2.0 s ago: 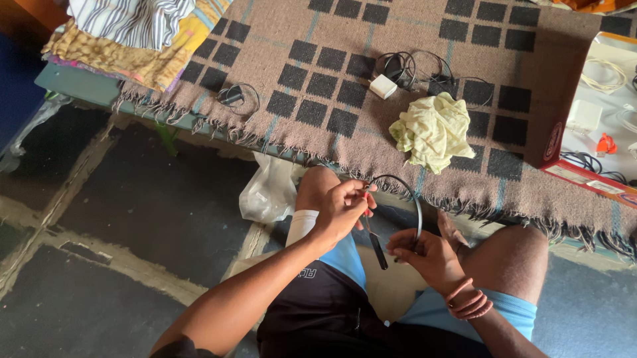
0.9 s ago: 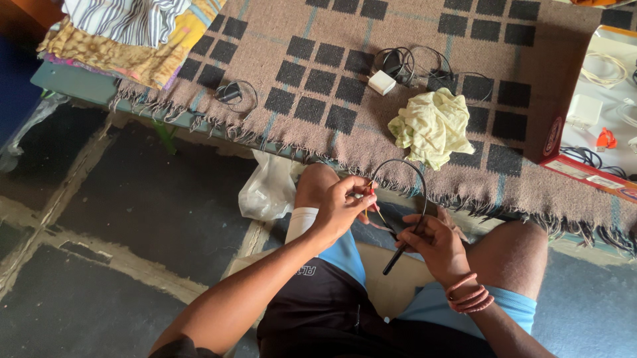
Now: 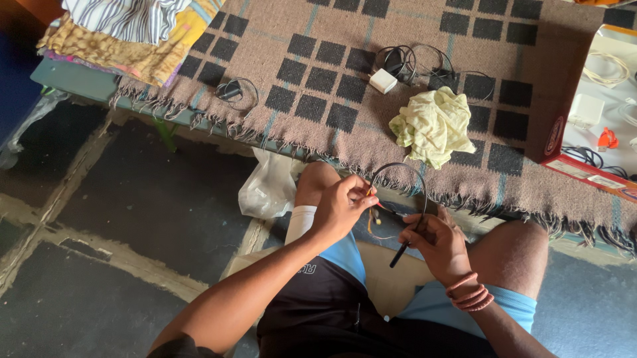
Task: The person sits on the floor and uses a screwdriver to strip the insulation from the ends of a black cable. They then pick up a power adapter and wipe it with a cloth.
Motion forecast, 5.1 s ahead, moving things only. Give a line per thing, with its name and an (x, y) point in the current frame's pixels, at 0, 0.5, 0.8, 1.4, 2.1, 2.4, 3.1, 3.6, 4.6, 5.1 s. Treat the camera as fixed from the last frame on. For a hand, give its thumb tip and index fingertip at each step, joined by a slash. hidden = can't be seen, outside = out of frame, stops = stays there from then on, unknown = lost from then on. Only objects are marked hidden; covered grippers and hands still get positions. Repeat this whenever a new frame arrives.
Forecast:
black neckband earphone cable: (403, 164) (403, 173) (406, 171) (406, 180) (406, 191) (408, 194) (407, 193) (409, 186) (401, 157) (413, 161)
left hand: (376, 199)/(370, 193) (372, 194)/(367, 189) (372, 192)/(368, 189) (375, 194)/(373, 194) (375, 194)/(371, 189) (373, 196)/(370, 189) (373, 193)/(370, 187) (373, 198)/(367, 197) (365, 186)/(361, 185) (381, 210)/(381, 206)
right hand: (408, 233)/(407, 222) (413, 229)/(415, 221) (424, 223)/(424, 215) (412, 227)/(402, 228) (396, 246)/(393, 235) (407, 234)/(412, 232) (416, 229)/(421, 225) (416, 225)/(417, 226) (429, 218)/(425, 207) (426, 218)/(423, 211)

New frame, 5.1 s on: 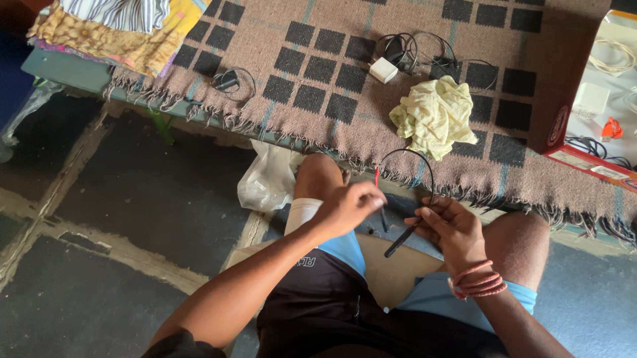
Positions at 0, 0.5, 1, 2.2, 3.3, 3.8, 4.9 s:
black neckband earphone cable: (414, 152) (398, 170) (394, 220) (363, 217) (392, 220) (395, 227) (389, 220)
left hand: (381, 203)/(381, 199) (389, 252)/(391, 247) (387, 210)/(385, 202) (383, 196)/(387, 199) (393, 226)/(397, 220) (395, 233)/(400, 227) (391, 221)/(395, 225)
right hand: (427, 211)/(424, 204) (416, 220)/(412, 210) (408, 232)/(401, 218) (423, 214)/(430, 187) (415, 222)/(418, 211) (410, 230)/(410, 223) (425, 217)/(416, 207)

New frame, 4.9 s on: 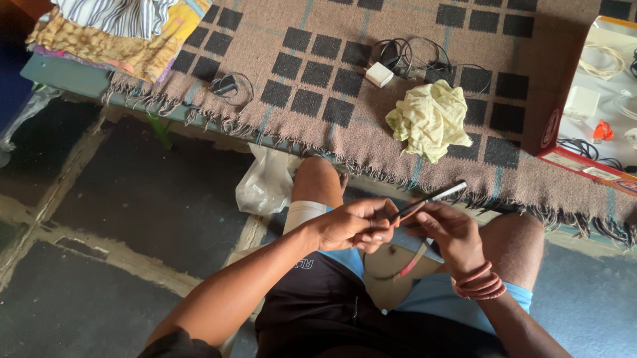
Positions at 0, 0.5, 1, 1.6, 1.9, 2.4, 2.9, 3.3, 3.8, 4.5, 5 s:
black neckband earphone cable: (386, 221) (360, 261) (360, 261) (358, 262) (361, 260) (372, 245) (374, 247) (373, 247) (371, 242) (368, 234) (373, 236)
left hand: (388, 222)/(392, 226) (390, 231)/(395, 237) (391, 231)/(394, 238) (393, 231)/(396, 235) (393, 236)/(397, 240) (397, 230)/(409, 237) (394, 229)/(397, 231) (392, 230)/(396, 231) (390, 225)/(393, 231) (388, 220)/(395, 219) (393, 226)/(399, 219)
right hand: (422, 218)/(413, 208) (425, 221)/(421, 211) (424, 221)/(420, 211) (424, 223)/(417, 209) (422, 223)/(417, 212) (418, 222)/(417, 213) (416, 222)/(418, 214) (410, 226)/(411, 213) (418, 216)/(421, 212) (427, 209)/(428, 203) (411, 220)/(412, 213)

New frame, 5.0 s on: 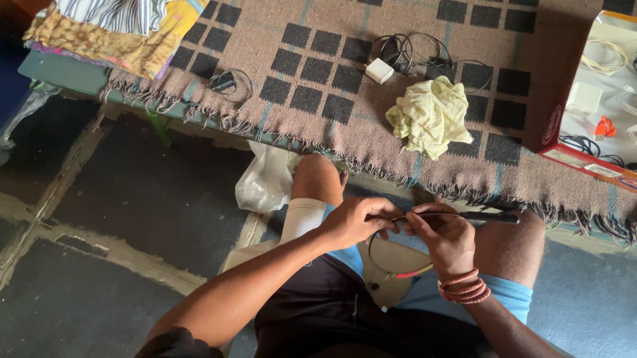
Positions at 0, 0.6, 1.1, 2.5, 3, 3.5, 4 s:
black neckband earphone cable: (374, 235) (386, 220) (389, 221) (390, 222) (391, 224) (390, 223) (389, 210)
left hand: (394, 225)/(401, 217) (390, 221)/(390, 217) (390, 225)/(392, 218) (382, 223)/(392, 220) (383, 226)/(391, 222) (385, 226)/(394, 219) (382, 213)/(383, 211)
right hand: (413, 219)/(414, 211) (418, 215)/(420, 208) (417, 216)/(418, 208) (406, 228)/(411, 220) (404, 231)/(405, 221) (403, 234)/(400, 219) (410, 225)/(408, 208)

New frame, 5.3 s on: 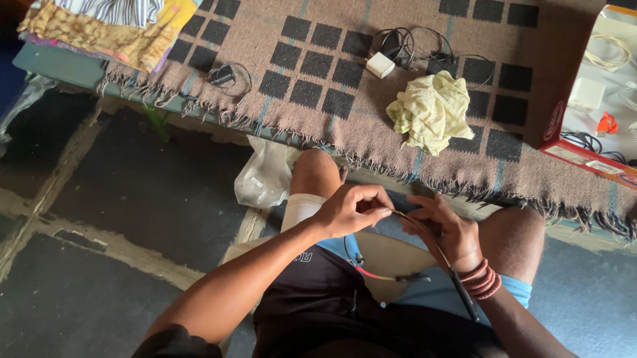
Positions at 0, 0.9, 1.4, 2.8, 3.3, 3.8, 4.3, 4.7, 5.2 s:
right hand: (412, 224)/(424, 191) (407, 223)/(403, 215) (406, 225)/(402, 216) (402, 227)/(404, 217) (407, 224)/(409, 211) (405, 225)/(406, 213) (407, 225)/(411, 217) stops

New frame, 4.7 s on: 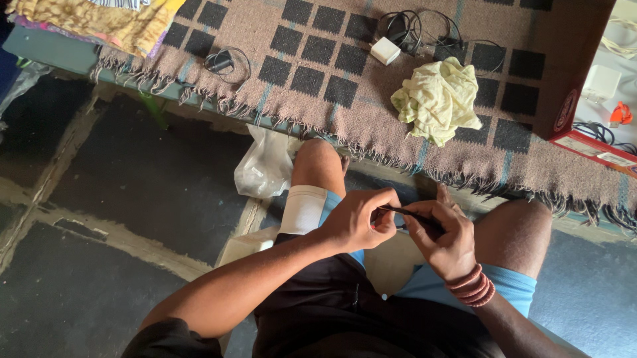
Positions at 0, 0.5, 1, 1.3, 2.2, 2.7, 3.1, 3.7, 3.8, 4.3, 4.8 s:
black neckband earphone cable: (395, 209) (398, 212) (397, 212) (396, 211) (394, 180) (397, 179) (399, 184) (398, 190) (398, 190) (399, 204) (399, 197)
left hand: (392, 218)/(393, 209) (393, 220)/(392, 214) (387, 222)/(396, 212) (386, 220)/(401, 196) (381, 191)/(381, 179) (384, 196)/(386, 175) (388, 199)/(392, 180) (388, 207)/(389, 187) (392, 205)/(390, 187) (397, 208)/(395, 204) (391, 198)/(390, 198)
right hand: (407, 220)/(412, 208) (407, 222)/(413, 211) (405, 222)/(412, 212) (406, 221)/(410, 210) (439, 194)/(431, 192) (440, 194)/(430, 188) (437, 195)/(431, 191) (434, 195)/(432, 190) (432, 195)/(429, 189) (409, 214)/(408, 201) (409, 216)/(407, 192)

